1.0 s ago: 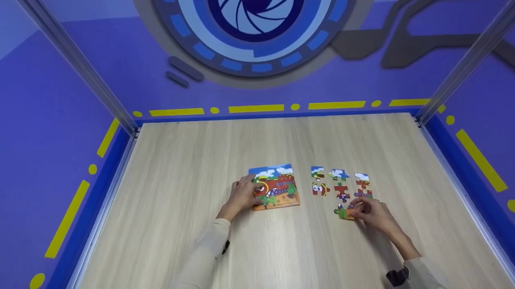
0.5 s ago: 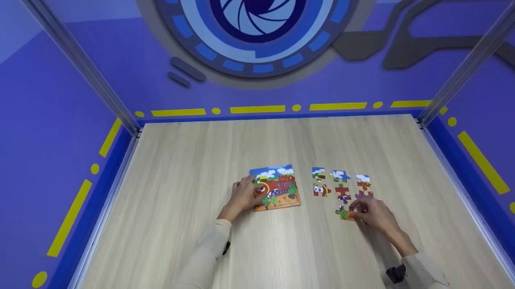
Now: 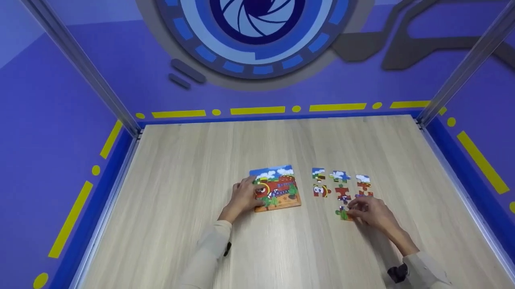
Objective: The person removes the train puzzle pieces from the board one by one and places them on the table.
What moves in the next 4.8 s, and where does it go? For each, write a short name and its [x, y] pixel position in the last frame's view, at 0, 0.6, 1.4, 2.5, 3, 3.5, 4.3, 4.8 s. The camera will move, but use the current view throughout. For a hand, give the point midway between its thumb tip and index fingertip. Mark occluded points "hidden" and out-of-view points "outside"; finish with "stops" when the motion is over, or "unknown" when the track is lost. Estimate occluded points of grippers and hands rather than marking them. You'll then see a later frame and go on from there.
puzzle corner piece with green cactus: [263, 204] [263, 204] [263, 204] [262, 202] [263, 202] [265, 201] [292, 205] [318, 210]
right hand: [350, 212] [327, 207] [285, 204] [270, 203] [271, 202] [274, 201] [299, 205] [325, 211]

